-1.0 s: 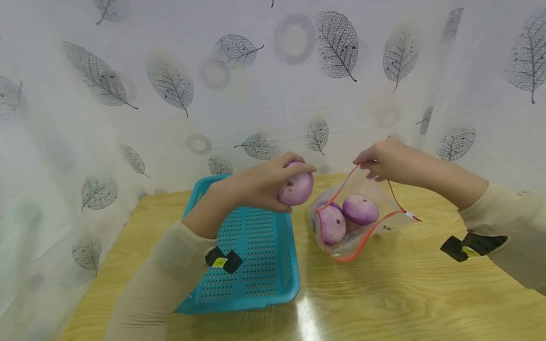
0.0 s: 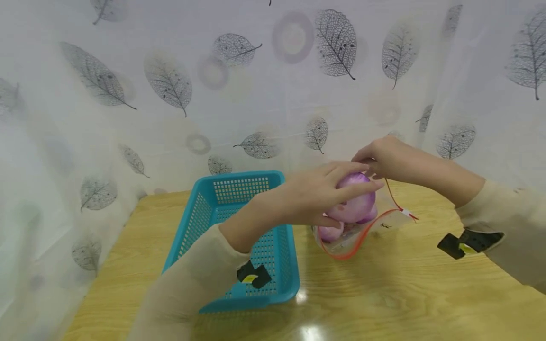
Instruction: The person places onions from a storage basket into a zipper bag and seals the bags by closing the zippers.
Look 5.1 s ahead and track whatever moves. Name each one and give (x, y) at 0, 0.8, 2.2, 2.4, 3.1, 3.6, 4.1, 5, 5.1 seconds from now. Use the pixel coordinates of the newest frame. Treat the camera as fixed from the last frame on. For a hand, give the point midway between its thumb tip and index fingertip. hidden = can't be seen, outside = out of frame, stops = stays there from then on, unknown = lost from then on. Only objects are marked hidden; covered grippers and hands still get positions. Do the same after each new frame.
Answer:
purple onion: (354, 199) (362, 212) (362, 212) (362, 212) (376, 211) (365, 202) (356, 196) (378, 196) (377, 196)
clear zipper bag with red seal: (359, 218) (358, 215) (359, 216) (358, 216) (370, 203) (357, 195) (348, 193) (361, 202) (362, 202)
left hand: (362, 210) (337, 207) (332, 219) (330, 219) (317, 200) (305, 187) (296, 175) (294, 168) (295, 169)

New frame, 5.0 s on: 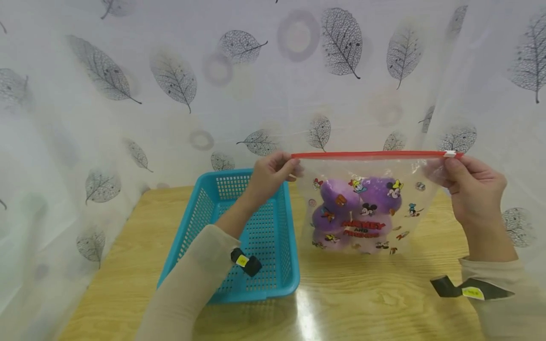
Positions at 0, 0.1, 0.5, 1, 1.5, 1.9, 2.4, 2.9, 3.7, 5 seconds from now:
purple onion: (381, 195) (380, 195) (375, 202) stops
clear zipper bag with red seal: (363, 201) (364, 201) (363, 206) (361, 207) (360, 207) (361, 209) (368, 214) (372, 218) (369, 218) (367, 218)
left hand: (297, 165) (298, 167) (300, 170) (313, 157) (361, 146) (395, 152) (440, 167) (431, 171) (416, 175) (411, 172)
right hand: (445, 158) (445, 160) (438, 168) (434, 171) (433, 171) (433, 170) (434, 172) (431, 173) (432, 171) (424, 166)

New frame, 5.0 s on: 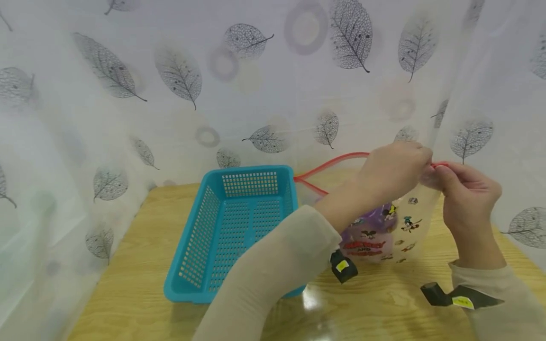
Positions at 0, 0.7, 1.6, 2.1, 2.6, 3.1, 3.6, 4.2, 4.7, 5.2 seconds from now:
purple onion: (386, 208) (386, 208) (386, 208) (386, 208) (386, 208) (391, 206) (390, 206) (399, 221) (388, 215) (378, 205)
clear zipper bag with red seal: (377, 218) (377, 213) (377, 212) (380, 211) (382, 211) (380, 209) (380, 209) (386, 226) (379, 223) (371, 218)
left hand: (425, 171) (409, 169) (361, 168) (341, 170) (321, 173) (308, 175) (307, 182) (313, 193) (311, 180) (309, 165)
right hand: (439, 165) (451, 159) (461, 156) (465, 157) (470, 158) (463, 157) (463, 158) (474, 168) (455, 165) (431, 156)

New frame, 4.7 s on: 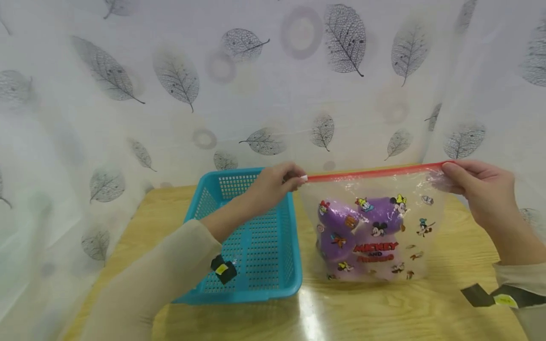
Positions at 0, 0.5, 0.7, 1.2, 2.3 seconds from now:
purple onion: (380, 215) (371, 205) (367, 203) (359, 200) (355, 204)
clear zipper bag with red seal: (373, 224) (365, 219) (362, 217) (356, 218) (358, 227)
left hand: (306, 181) (304, 167) (301, 166) (295, 170) (291, 169)
right hand: (445, 167) (422, 158) (412, 156) (391, 160) (388, 170)

